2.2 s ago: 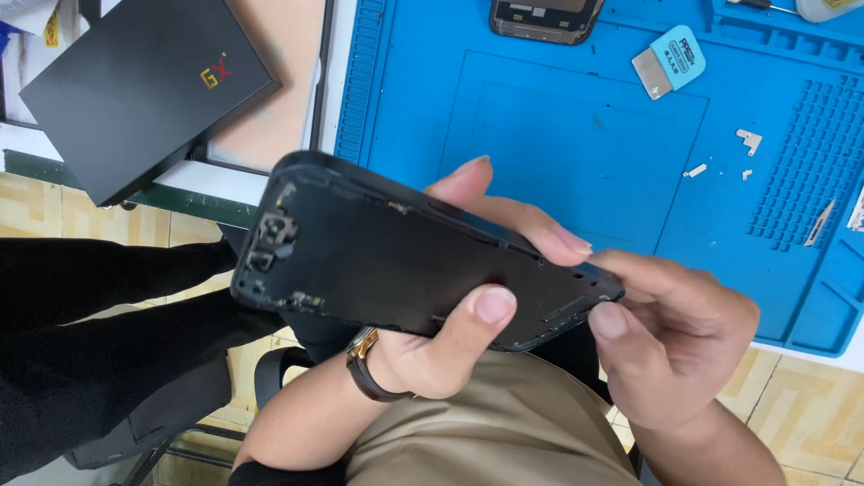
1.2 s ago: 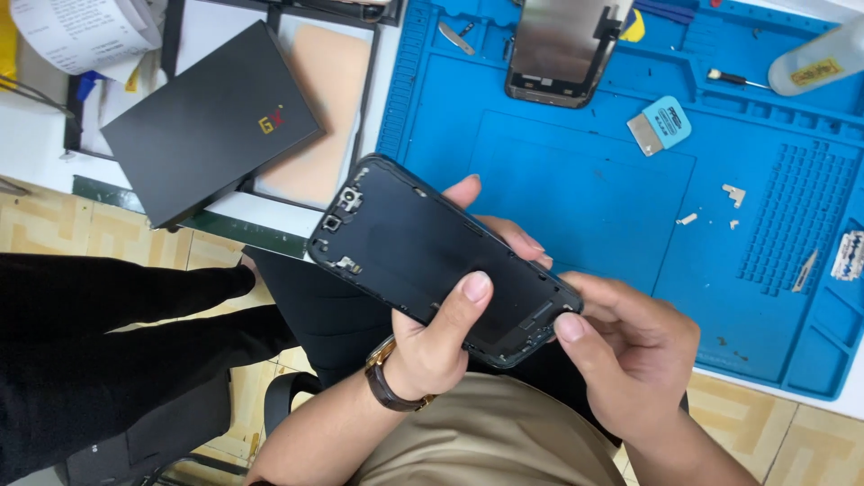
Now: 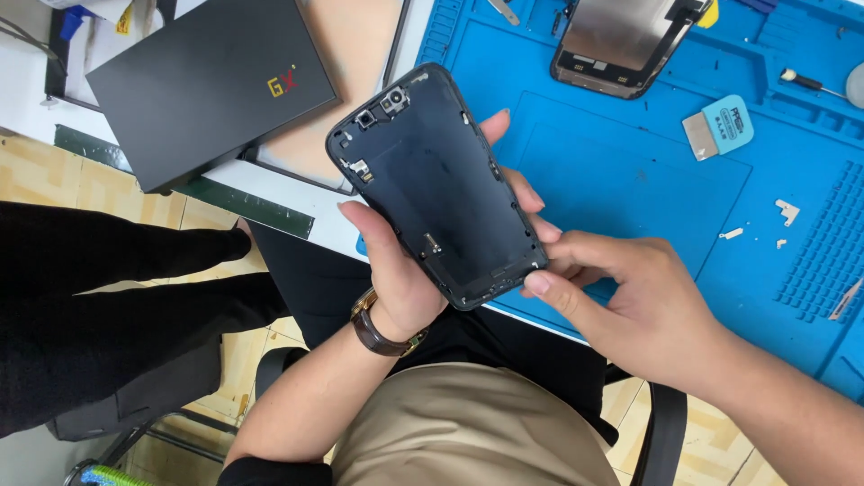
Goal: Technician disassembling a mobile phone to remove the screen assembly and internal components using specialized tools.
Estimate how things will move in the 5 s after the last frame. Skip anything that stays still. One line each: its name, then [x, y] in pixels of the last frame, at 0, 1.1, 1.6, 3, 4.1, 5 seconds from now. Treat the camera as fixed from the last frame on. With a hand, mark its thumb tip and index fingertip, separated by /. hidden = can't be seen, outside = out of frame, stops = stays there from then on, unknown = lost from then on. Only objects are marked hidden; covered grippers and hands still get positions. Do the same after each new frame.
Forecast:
dark iPhone body without screen: [436, 186] [430, 221] [442, 225] [424, 222] stops
phone screen assembly with silver backing: [624, 38] [609, 56] [670, 16] [554, 53] [502, 183] outside
left hand: [347, 215]/[504, 116] [445, 206]/[466, 178] [432, 209]/[387, 122] [408, 244]/[429, 201] [540, 349]/[667, 453] [381, 225]/[391, 194]
right hand: [532, 284]/[529, 281] [645, 54]/[658, 99] [664, 134]/[656, 183] [634, 173]/[627, 187] [387, 312]/[423, 307] [692, 43]/[668, 114]

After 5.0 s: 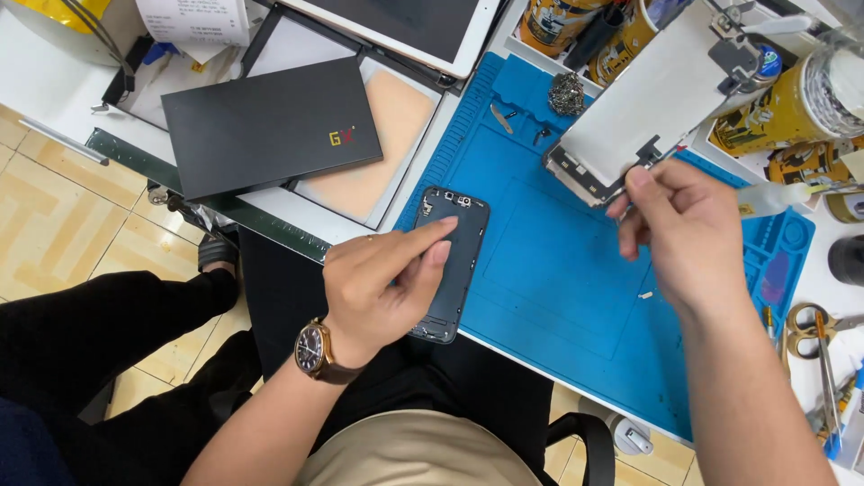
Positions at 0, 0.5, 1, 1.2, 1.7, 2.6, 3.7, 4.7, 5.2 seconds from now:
dark iPhone body without screen: [447, 265] [447, 265] [447, 265] [443, 250] [507, 223] [511, 205] [527, 216] [481, 155] [732, 176]
phone screen assembly with silver backing: [651, 101] [603, 117] [622, 92] stops
left hand: [441, 247]/[451, 227] [396, 209]/[403, 198] [394, 253]/[389, 205] [406, 282]/[388, 226] [475, 266]/[474, 212] [481, 179]/[553, 200] [483, 171]/[565, 223] [493, 190]/[560, 114] [659, 342]/[646, 339]
right hand: [630, 168]/[616, 207] [598, 156]/[593, 186] [573, 247]/[562, 226] [504, 319]/[494, 281] [544, 240]/[507, 281] [512, 292]/[521, 272] [549, 317]/[581, 296] [565, 240]/[565, 249] [832, 165]/[847, 172]

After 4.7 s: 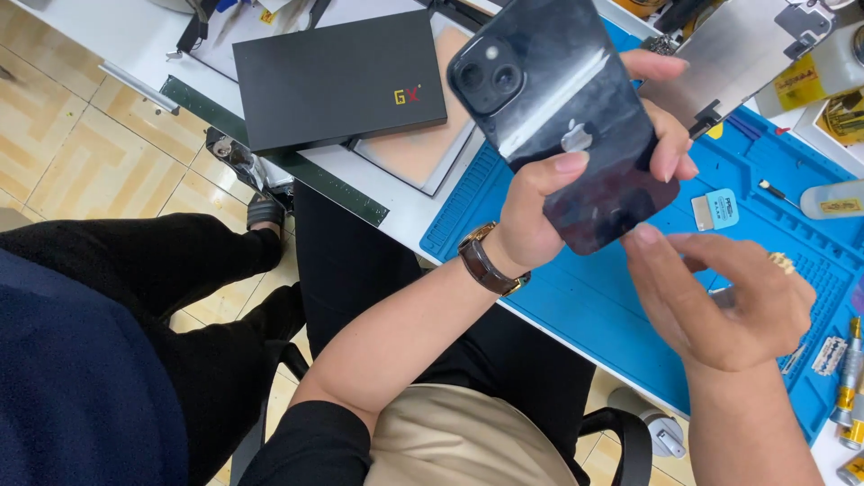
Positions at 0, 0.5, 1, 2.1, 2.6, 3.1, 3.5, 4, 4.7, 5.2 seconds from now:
dark iPhone body without screen: [567, 124] outside outside outside outside outside outside [820, 99] [753, 170] outside
left hand: [586, 162]/[674, 79] [799, 344]/[769, 339] outside outside outside [857, 182]/outside [846, 180]/outside [760, 125]/[788, 46] [731, 148]/[753, 127] outside
right hand: [641, 227]/[641, 237] outside outside outside outside outside outside outside outside/[832, 158] outside

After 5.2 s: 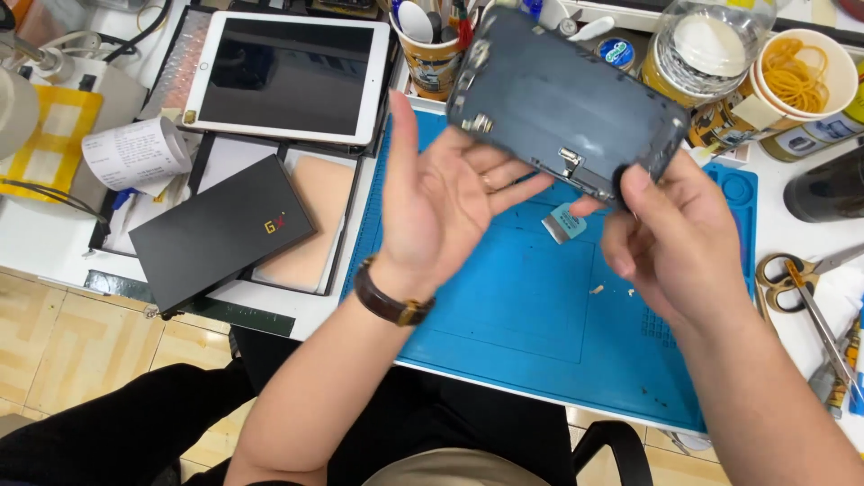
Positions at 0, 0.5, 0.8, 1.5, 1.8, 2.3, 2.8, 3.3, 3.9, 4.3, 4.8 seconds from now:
dark iPhone body without screen: [567, 108] [544, 180] [551, 196] [557, 196] [488, 215] [428, 277] [430, 280] [404, 259] [423, 286] [428, 296] [426, 294]
light blue pry tool with metal blade: [564, 223] [564, 223] [564, 223] [564, 223] [564, 223] [564, 223] [564, 223] [564, 223] [559, 260] [512, 307] [512, 307]
left hand: [405, 104]/[520, 85] [559, 151]/[602, 101] [562, 176]/[609, 177] [564, 175]/[566, 120] [542, 243]/[507, 146] [465, 310]/[451, 236] [470, 318]/[453, 249] [417, 264]/[445, 222] [436, 285]/[457, 249] [444, 296]/[454, 266] [443, 294]/[453, 262]
right hand: [629, 173]/[598, 165] [561, 260]/[558, 282] [567, 264]/[558, 268] [576, 258]/[568, 268] [525, 297]/[533, 247] [467, 348]/[463, 331] [462, 344]/[465, 346] [584, 254]/[588, 249] [551, 269]/[570, 238] [507, 311]/[532, 296] [507, 310]/[531, 298]

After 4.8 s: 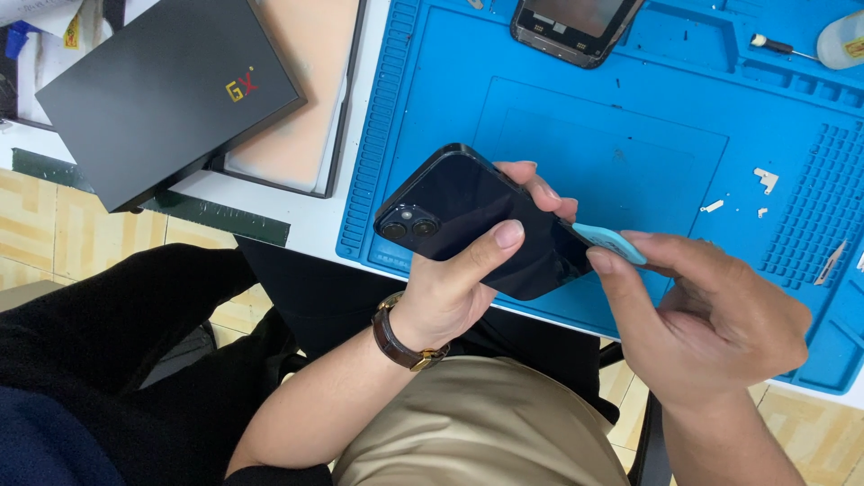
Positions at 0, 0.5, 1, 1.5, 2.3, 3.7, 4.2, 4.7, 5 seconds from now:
dark iPhone body without screen: [483, 223] [478, 220] [475, 227] [491, 266] [564, 242] [585, 233] [562, 202] [553, 202] [553, 201]
light blue pry tool with metal blade: [606, 242] [597, 241] [593, 242] [656, 261] [512, 287] [535, 302] [713, 182] [645, 164] [634, 170]
left hand: [514, 228]/[531, 171] [514, 225]/[528, 165] [520, 236]/[529, 182] [560, 299]/[572, 254] [534, 253]/[520, 221] [493, 274]/[534, 233] [525, 241]/[532, 163] [525, 239]/[531, 160] [519, 236]/[532, 163]
right hand: [596, 245]/[642, 232] [587, 242]/[619, 234] [578, 238]/[603, 227] [644, 289]/[649, 209] [611, 268]/[643, 195] [562, 306]/[549, 299] [711, 197]/[693, 157] [646, 189]/[641, 146] [637, 191]/[633, 151]

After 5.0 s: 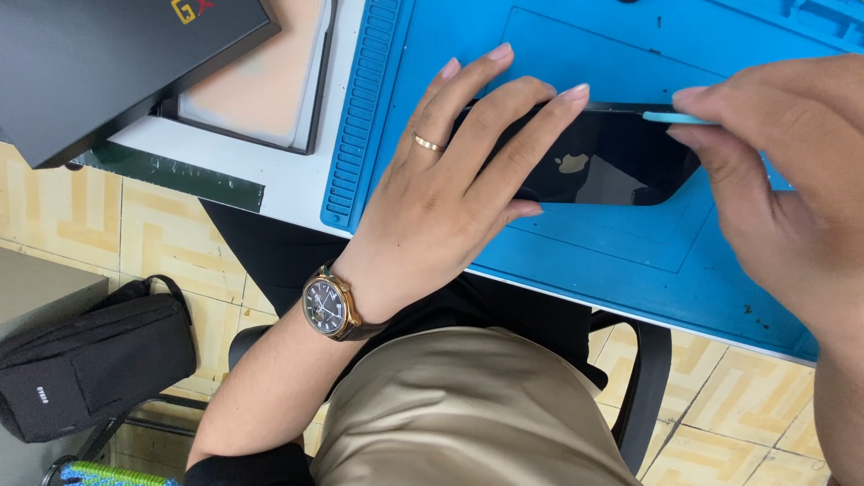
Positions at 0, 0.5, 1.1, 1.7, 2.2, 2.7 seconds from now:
dark iPhone body without screen: [583, 153] [590, 188] [592, 208] [606, 212] [592, 199] [557, 206]
light blue pry tool with metal blade: [675, 117] [685, 173] [629, 207] [669, 60] [736, 5] [736, 5]
left hand: [534, 195]/[572, 102] [573, 201]/[611, 194] [584, 240]/[612, 236] [586, 264]/[583, 238] [583, 247]/[604, 233] [567, 229]/[600, 226]
right hand: [679, 142]/[681, 94] [692, 209]/[689, 115] [688, 249]/[690, 166] [756, 94]/[778, 14] [695, 261]/[720, 245] [632, 258]/[645, 235]

